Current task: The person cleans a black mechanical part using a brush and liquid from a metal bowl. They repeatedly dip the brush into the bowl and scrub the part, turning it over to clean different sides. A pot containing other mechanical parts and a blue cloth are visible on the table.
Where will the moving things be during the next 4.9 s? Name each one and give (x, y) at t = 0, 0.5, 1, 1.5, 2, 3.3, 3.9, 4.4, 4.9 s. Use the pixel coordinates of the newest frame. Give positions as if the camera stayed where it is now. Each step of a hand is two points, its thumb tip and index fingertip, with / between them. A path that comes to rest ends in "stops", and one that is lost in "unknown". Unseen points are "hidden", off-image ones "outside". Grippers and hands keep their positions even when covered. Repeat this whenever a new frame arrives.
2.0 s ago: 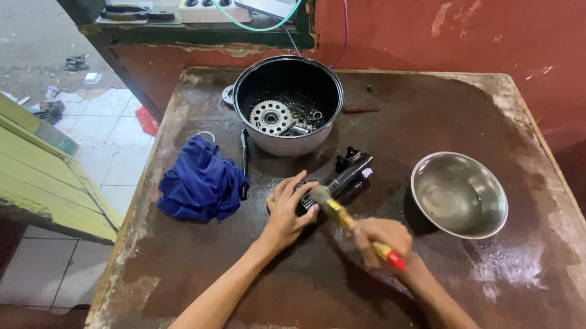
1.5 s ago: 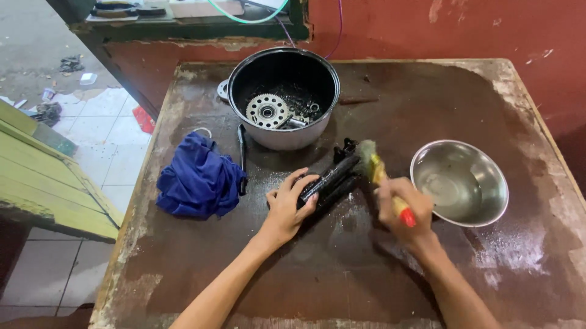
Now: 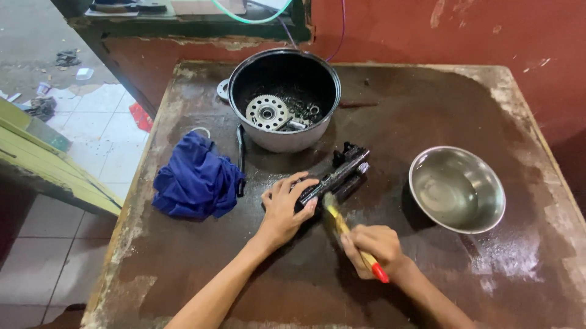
yellow paintbrush with red tip: (351, 237) (360, 228) (365, 222) (361, 222) (373, 186) (387, 183) (458, 179) (496, 165) (479, 172)
black tubular mechanical part: (331, 183) (332, 181) (329, 181) (330, 183) (330, 184) (336, 184) (340, 180) (338, 160) (313, 162)
left hand: (314, 204)/(314, 182) (314, 205)/(316, 184) (311, 204)/(313, 180) (307, 206)/(313, 180) (313, 209)/(311, 177) (333, 197)/(331, 172) (357, 173)/(341, 166) (335, 164)/(338, 155) (295, 164)/(300, 161)
right hand: (345, 235)/(353, 247) (366, 223)/(365, 232) (363, 227)/(364, 233) (366, 204)/(366, 210) (371, 189)/(371, 198) (390, 179)/(385, 190) (475, 176)/(466, 186) (526, 160)/(508, 168) (491, 154)/(479, 170)

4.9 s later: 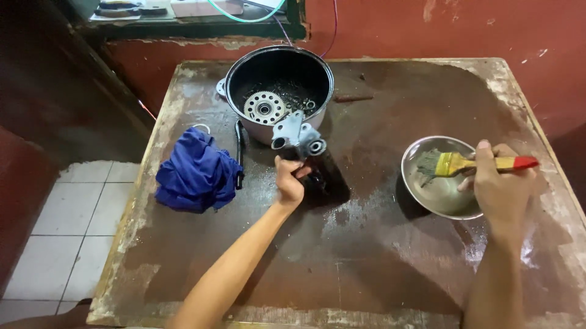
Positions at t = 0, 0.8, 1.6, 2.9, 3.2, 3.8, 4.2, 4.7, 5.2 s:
yellow paintbrush with red tip: (471, 164) (467, 170) (465, 170) (464, 170) (462, 171) (480, 158) (434, 167) (364, 197) (343, 205)
black tubular mechanical part: (309, 159) (306, 161) (325, 168) (316, 175) (321, 178) (335, 183) stops
left hand: (292, 161)/(297, 158) (261, 146)/(303, 157) (308, 142)/(308, 146) (259, 148)/(275, 148) (284, 152)/(283, 148) (294, 160)/(290, 150) (290, 166)/(289, 155) (288, 167)/(286, 157) (287, 166)/(283, 155)
right hand: (482, 145)/(471, 161) (479, 150)/(469, 166) (475, 150)/(466, 167) (472, 151)/(469, 167) (471, 151)/(465, 172) (504, 140)/(502, 149) (461, 154)/(449, 162) (361, 194)/(362, 203) (349, 206)/(349, 211)

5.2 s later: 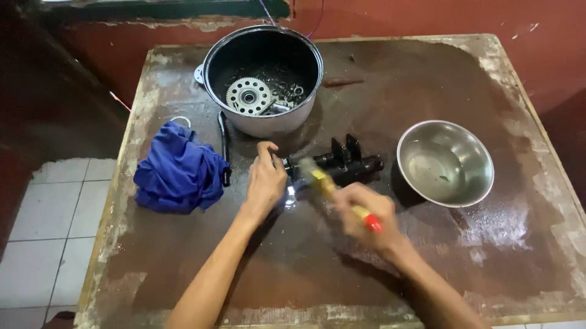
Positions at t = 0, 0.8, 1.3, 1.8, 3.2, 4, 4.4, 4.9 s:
yellow paintbrush with red tip: (336, 193) (398, 177) (358, 196) (367, 181) (316, 198) (330, 179) (347, 166) (322, 183)
left hand: (275, 155)/(271, 143) (273, 157)/(270, 146) (272, 157)/(271, 147) (276, 157)/(277, 153) stops
right hand: (342, 193)/(342, 199) (394, 175)/(391, 185) (357, 202)/(359, 199) (352, 196)/(352, 201) (318, 202)/(323, 207) (325, 182)/(326, 189) (334, 163)/(330, 168) (323, 184)/(326, 186)

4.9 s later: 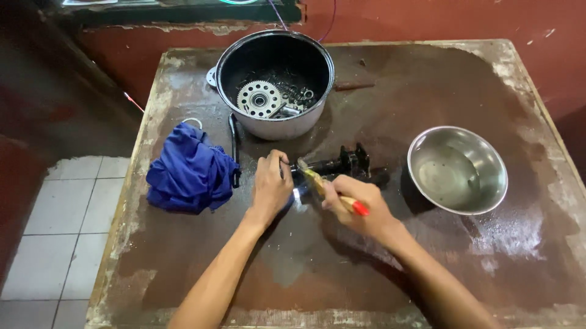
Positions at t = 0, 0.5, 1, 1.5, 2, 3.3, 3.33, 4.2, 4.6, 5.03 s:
yellow paintbrush with red tip: (330, 189) (353, 176) (349, 182) (339, 193) (374, 172) (377, 186) (382, 184) (396, 189) (365, 214) (360, 200)
grey pot of mechanical parts: (275, 84) (275, 84) (275, 84) (275, 84) (275, 84) (269, 73) stops
left hand: (283, 163)/(285, 161) (282, 157)/(281, 156) (280, 158)/(280, 154) (280, 158)/(279, 151) (287, 159)/(282, 149) (268, 106)/(262, 101) (270, 111)/(259, 100) (307, 182)/(288, 155) (308, 188)/(292, 158) (308, 191)/(293, 162)
right hand: (330, 189)/(334, 191) (351, 168)/(346, 178) (342, 179)/(341, 189) (359, 182)/(350, 194) (367, 174)/(366, 181) (377, 173)/(376, 187) (383, 171)/(381, 184) (399, 178)/(396, 186) (367, 210)/(367, 216) (350, 211)/(353, 216)

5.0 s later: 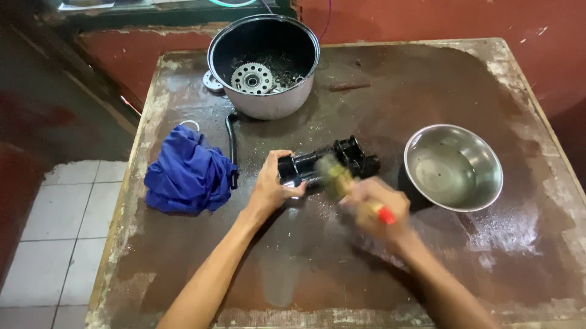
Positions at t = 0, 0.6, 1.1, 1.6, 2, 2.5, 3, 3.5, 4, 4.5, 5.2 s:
yellow paintbrush with red tip: (354, 189) (323, 186) (333, 157) (342, 159) (349, 193) (367, 191) (364, 204) (378, 174) (471, 162) (390, 178) (332, 213)
right hand: (344, 200)/(347, 206) (320, 187)/(322, 193) (329, 141)/(334, 157) (330, 162)/(329, 172) (352, 187)/(352, 197) (354, 198)/(354, 209) (367, 192)/(363, 202) (387, 164)/(377, 175) (483, 144)/(478, 159) (400, 178)/(393, 185) (329, 218)/(329, 219)

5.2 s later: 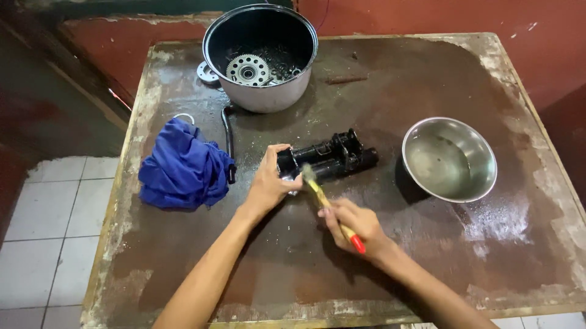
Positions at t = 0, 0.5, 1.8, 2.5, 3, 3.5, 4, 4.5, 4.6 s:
yellow paintbrush with red tip: (329, 207) (365, 185) (367, 183) (351, 191) (355, 196) (337, 212) (387, 182) (384, 191) (398, 178)
right hand: (326, 212)/(325, 213) (367, 177)/(362, 188) (370, 177)/(362, 184) (349, 200)/(351, 203) (350, 196)/(346, 201) (337, 222)/(338, 224) (390, 176)/(381, 181) (384, 184)/(376, 196) (399, 173)/(390, 181)

